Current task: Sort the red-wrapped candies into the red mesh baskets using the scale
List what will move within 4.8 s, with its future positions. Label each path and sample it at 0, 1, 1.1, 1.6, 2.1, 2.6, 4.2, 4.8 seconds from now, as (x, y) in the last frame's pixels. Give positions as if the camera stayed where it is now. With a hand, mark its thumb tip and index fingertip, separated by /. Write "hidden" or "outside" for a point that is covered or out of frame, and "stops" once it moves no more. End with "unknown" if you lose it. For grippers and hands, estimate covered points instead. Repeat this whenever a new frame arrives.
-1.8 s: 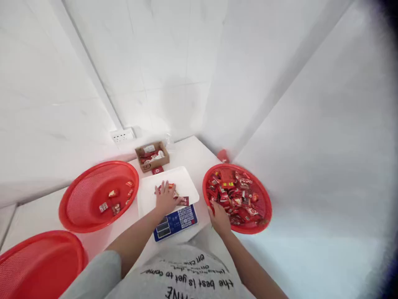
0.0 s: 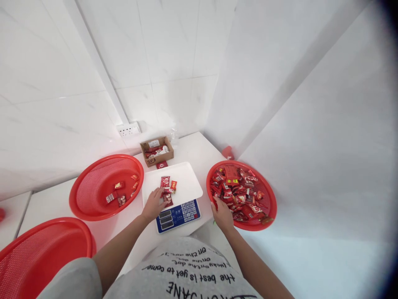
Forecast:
red mesh basket: (44, 262) (44, 262) (44, 262) (44, 262) (44, 262) (44, 262) (84, 186) (110, 176)
left hand: (165, 202)/(165, 189) (173, 200)/(173, 194) (174, 199)/(174, 191) (172, 195)/(172, 185) (180, 193)/(179, 180) (136, 197)/(133, 191) (80, 219)/(92, 207) (125, 197)/(127, 191)

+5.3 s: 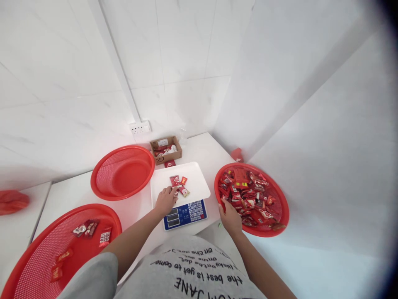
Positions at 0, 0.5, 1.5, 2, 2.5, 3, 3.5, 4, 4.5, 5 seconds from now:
square red candy packet: (175, 180) (175, 180) (183, 187) hidden hidden hidden hidden hidden hidden hidden
small orange candy packet: (183, 180) (183, 180) (189, 186) (162, 170) (148, 174) (136, 177) stops
beige and red candy packet: (184, 192) (184, 192) (189, 192) (163, 174) (152, 177) (143, 180) stops
dark red candy packet: (173, 198) (156, 194) (121, 187) stops
small red candy packet: (166, 192) (164, 182) hidden hidden hidden hidden hidden hidden hidden hidden
square red candy packet: hidden hidden hidden hidden hidden hidden hidden hidden (190, 193) (173, 191)
red and white candy packet: hidden hidden hidden hidden hidden hidden hidden hidden (203, 209) (193, 202)
left hand: (176, 197)/(178, 188) (164, 185)/(167, 181) (190, 193)/(190, 186) (164, 172)/(164, 171) (153, 179)/(148, 172) (177, 199)/(177, 192) (179, 204)/(180, 198) (179, 205)/(180, 201) (191, 198)/(191, 196) (172, 197)/(168, 194)
right hand: (221, 205)/(222, 199) (221, 205)/(221, 199) (221, 205)/(221, 200) (221, 205)/(221, 199) (225, 205)/(226, 198) (224, 204)/(226, 196) (222, 199)/(221, 198) (232, 194)/(231, 195) (193, 194)/(193, 196) (188, 188)/(192, 181)

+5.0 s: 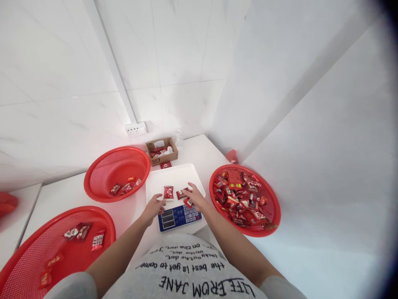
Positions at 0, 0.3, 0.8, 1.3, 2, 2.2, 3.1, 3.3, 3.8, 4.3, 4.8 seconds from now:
red and white candy packet: (188, 203) (186, 201) (184, 199) (182, 197) (182, 197) (182, 197) (182, 197) (182, 197) (182, 197) hidden hidden
red candy packet with yellow lettering: hidden hidden hidden hidden hidden hidden hidden hidden (219, 190) (182, 195) (181, 196)
left hand: (167, 198)/(163, 195) (167, 199)/(166, 196) (187, 204)/(190, 192) (184, 204)/(184, 195) (175, 210)/(176, 203) (175, 211)/(176, 204) (175, 212)/(177, 205) (174, 214)/(176, 208) (175, 214)/(177, 207) (180, 210)/(181, 197) (177, 208)/(178, 195)
right hand: (183, 190)/(187, 182) (188, 184)/(190, 179) (217, 192)/(217, 185) (219, 205)/(219, 200) (217, 203)/(216, 200) (216, 202)/(215, 200) (215, 197)/(214, 197) (216, 197)/(214, 197) (219, 189)/(218, 186) (210, 197)/(209, 189) (214, 204)/(215, 195)

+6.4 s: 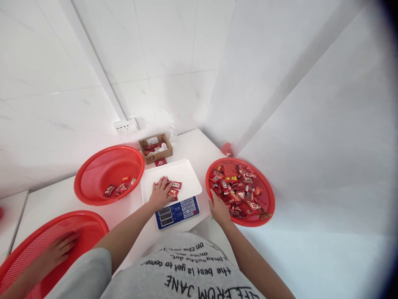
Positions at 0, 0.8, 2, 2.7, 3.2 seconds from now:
left hand: (174, 195)/(173, 182) (170, 199)/(164, 181) (177, 190)/(171, 178) (177, 195)/(177, 183) (176, 193)/(175, 181)

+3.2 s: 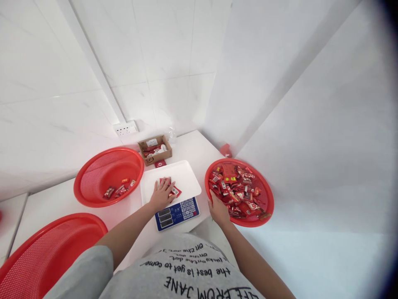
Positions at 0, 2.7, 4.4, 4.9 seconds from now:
red mesh basket: (52, 262) (52, 262) (52, 262) (19, 258)
red mesh basket: (109, 177) (109, 177) hidden (103, 206)
left hand: (175, 194)/(175, 182) (164, 206)/(161, 193) unknown
right hand: (210, 199)/(211, 191) (217, 204)/(217, 206) (213, 200)/(214, 194) (213, 200)/(213, 195)

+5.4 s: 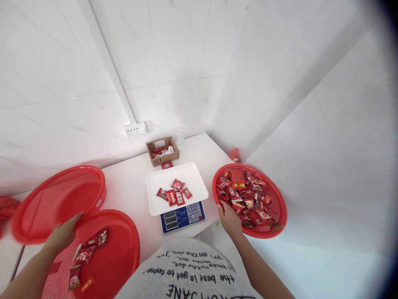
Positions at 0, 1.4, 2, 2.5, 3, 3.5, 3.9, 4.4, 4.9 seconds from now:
square red candy packet: (162, 194) (165, 193) (135, 188) (136, 171) (136, 171) (136, 171) (136, 171) (136, 171) hidden
red candy packet with white label: (180, 198) (180, 198) (180, 198) (180, 198) (180, 198) (169, 186) (129, 180) (129, 180) hidden
red candy packet with yellow lettering: (172, 197) (172, 197) (172, 197) (165, 193) (159, 184) (159, 184) (160, 188) (159, 192) (136, 175)

